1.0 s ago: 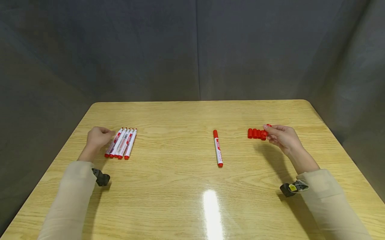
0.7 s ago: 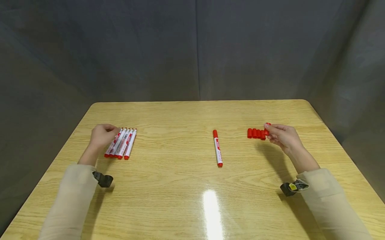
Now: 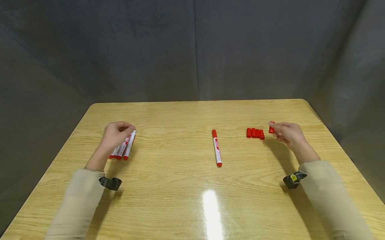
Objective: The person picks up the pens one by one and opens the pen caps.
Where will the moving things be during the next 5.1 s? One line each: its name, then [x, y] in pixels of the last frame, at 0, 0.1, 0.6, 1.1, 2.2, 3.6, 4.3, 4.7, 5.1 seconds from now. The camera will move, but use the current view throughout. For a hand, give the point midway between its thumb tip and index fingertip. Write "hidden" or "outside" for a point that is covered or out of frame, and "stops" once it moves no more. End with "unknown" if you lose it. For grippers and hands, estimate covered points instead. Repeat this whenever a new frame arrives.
white marker with red end: [217, 150] [217, 150] [217, 150] [217, 150] [217, 150] [217, 150] [217, 150] [217, 150] [216, 142]
red marker cap: [272, 127] [272, 128] [270, 132] [267, 134] stops
red marker cap: [214, 133] [214, 133] [214, 133] [214, 133] [214, 133] [214, 133] [214, 134] [217, 133] [221, 124]
left hand: [138, 127] [139, 127] [143, 128] [147, 128] [164, 129] [207, 139] [217, 146] [215, 147] [216, 140]
right hand: [267, 125] [267, 126] [265, 130] [262, 131] [266, 128] [264, 125] [264, 126] [262, 126] [250, 125]

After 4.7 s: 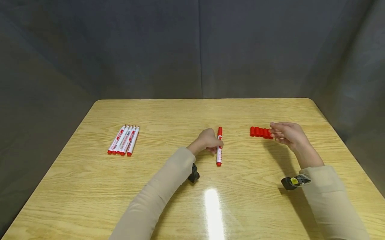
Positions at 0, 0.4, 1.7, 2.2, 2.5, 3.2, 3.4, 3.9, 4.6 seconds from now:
white marker with red end: [220, 148] [219, 140] [218, 139] [217, 136] [217, 135] [206, 139] [205, 137] [193, 132] [169, 129]
red marker cap: [220, 131] [224, 122] [231, 123] [233, 121] [234, 120] [262, 119] [266, 120] [274, 123] [280, 126]
left hand: [218, 145] [219, 139] [223, 138] [223, 134] [222, 135] [211, 139] [210, 136] [199, 131] [177, 127]
right hand: [266, 125] [254, 124] [229, 122] [230, 119] unknown

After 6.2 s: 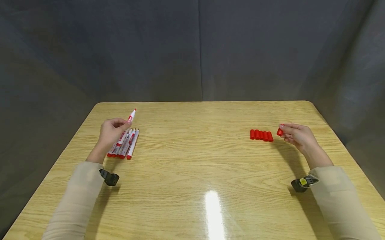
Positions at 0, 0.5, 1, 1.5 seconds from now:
white marker with red end: [126, 127] [115, 131] [110, 138] [112, 141]
left hand: [135, 123] [123, 126] [118, 133] [119, 137]

